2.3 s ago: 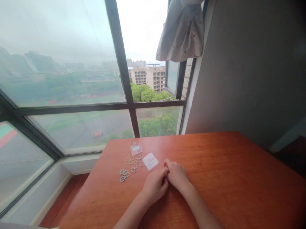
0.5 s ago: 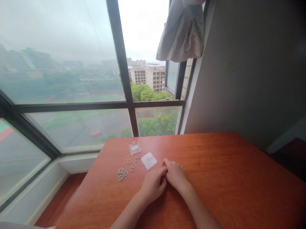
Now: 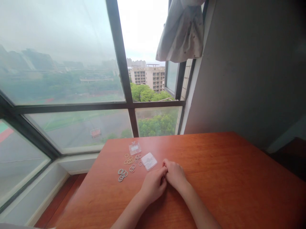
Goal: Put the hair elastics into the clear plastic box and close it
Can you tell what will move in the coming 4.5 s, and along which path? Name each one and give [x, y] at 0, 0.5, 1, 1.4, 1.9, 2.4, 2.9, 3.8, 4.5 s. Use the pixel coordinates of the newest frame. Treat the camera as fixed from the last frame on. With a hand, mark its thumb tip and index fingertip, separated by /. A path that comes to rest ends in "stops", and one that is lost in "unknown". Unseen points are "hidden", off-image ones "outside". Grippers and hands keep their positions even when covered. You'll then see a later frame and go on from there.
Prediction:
clear plastic box: [135, 149] [135, 149] [135, 149] [135, 149] [135, 149] [135, 149] [135, 149] [135, 151] [123, 151]
bunch of pastel hair elastics: [129, 165] [129, 165] [129, 165] [129, 165] [129, 165] [129, 165] [129, 165] [136, 164] [130, 167]
left hand: [163, 181]/[169, 178] [163, 181]/[168, 179] [163, 182]/[167, 180] [163, 182]/[168, 179] [163, 182]/[168, 178] [163, 182]/[168, 179] [163, 183]/[169, 179] [133, 157]/[133, 155] [120, 155]/[120, 156]
right hand: [166, 171]/[164, 168] [166, 170]/[164, 168] [166, 170]/[164, 168] [166, 170]/[164, 168] [166, 170]/[164, 169] [166, 170]/[164, 168] [166, 170]/[164, 168] [151, 178]/[150, 170] [154, 172]/[155, 171]

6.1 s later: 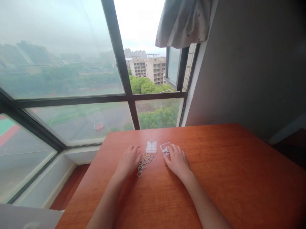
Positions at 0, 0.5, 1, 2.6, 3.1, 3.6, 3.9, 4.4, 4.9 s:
bunch of pastel hair elastics: [145, 163] [161, 168] [156, 170] [160, 178] [160, 178] [160, 178] [160, 177] [159, 170] [159, 172]
left hand: [141, 153]/[141, 148] [157, 172]/[163, 168] [151, 164]/[153, 165] [156, 165]/[159, 161] [149, 157]/[151, 151] [150, 161]/[151, 153] [150, 184]/[152, 169] [153, 180]/[157, 172] [152, 179]/[154, 173]
right hand: [166, 156]/[166, 148] [166, 157]/[166, 148] [161, 160]/[157, 157] [167, 162]/[164, 163] [168, 157]/[173, 154] [172, 160]/[175, 157] [172, 187]/[167, 168] [167, 174]/[164, 169] [168, 170]/[165, 169]

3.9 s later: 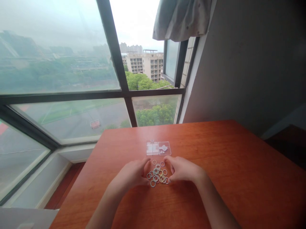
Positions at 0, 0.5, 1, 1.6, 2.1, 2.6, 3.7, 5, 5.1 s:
bunch of pastel hair elastics: [158, 174] [157, 167] [157, 169] [159, 173] [156, 175] stops
left hand: [148, 181]/[150, 167] [150, 178]/[155, 169] [149, 176]/[151, 170] [152, 177]/[152, 174] [149, 155]/[151, 153] [149, 157]/[150, 158] [149, 169]/[149, 171] [146, 150]/[146, 153] [146, 150]/[146, 152]
right hand: [170, 183]/[165, 164] [165, 170]/[161, 166] [166, 167]/[163, 166] [168, 171]/[164, 171] [165, 164]/[160, 164] [163, 166]/[159, 168] [162, 169]/[159, 170] [165, 177]/[165, 178] [165, 172]/[164, 173]

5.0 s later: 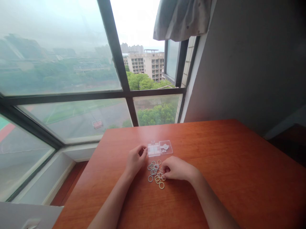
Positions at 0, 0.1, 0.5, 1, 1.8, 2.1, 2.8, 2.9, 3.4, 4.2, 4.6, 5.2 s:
small pale hair elastic: [163, 171] [162, 168] [160, 152] [158, 154] [151, 144] hidden hidden hidden hidden hidden hidden hidden
pale yellow hair elastic: hidden hidden hidden hidden [159, 162] [159, 162] [160, 162] [159, 162] [160, 162] [162, 152] [149, 145] hidden
left hand: [147, 149]/[147, 152] [147, 149]/[148, 151] [154, 153]/[154, 153] [155, 155]/[156, 157] [149, 143]/[149, 145] [146, 144]/[146, 146] [148, 144]/[148, 146] [148, 144]/[148, 146] [149, 145]/[150, 145] [160, 154]/[161, 155] [147, 144]/[148, 146] [146, 144]/[148, 145]
right hand: [166, 176]/[166, 177] [166, 171]/[165, 172] [162, 156]/[163, 157] [161, 155]/[162, 157] [164, 165]/[164, 166] [165, 164]/[165, 166] [162, 160]/[163, 163] [161, 161]/[164, 162] [164, 162]/[161, 162] [163, 154]/[162, 155] [164, 156]/[163, 158] [163, 176]/[163, 174]

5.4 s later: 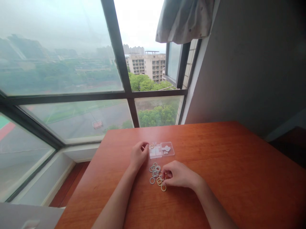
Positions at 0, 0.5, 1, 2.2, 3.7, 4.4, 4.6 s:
yellow hair elastic: [164, 188] [164, 190] [165, 157] [152, 147] [152, 147] hidden hidden
yellow hair elastic: hidden hidden [159, 181] [159, 181] [157, 184] [163, 152] [163, 153]
left hand: [147, 146]/[149, 146] [148, 146]/[149, 146] [150, 145]/[151, 146] [149, 146]/[149, 145] [148, 146]/[149, 145] [161, 155]/[162, 155] [161, 155]/[163, 157]
right hand: [165, 185]/[164, 181] [167, 188]/[165, 188] [167, 157]/[167, 159] [165, 161]/[163, 162] [161, 182]/[157, 183] [166, 153]/[167, 154] [165, 155]/[165, 155]

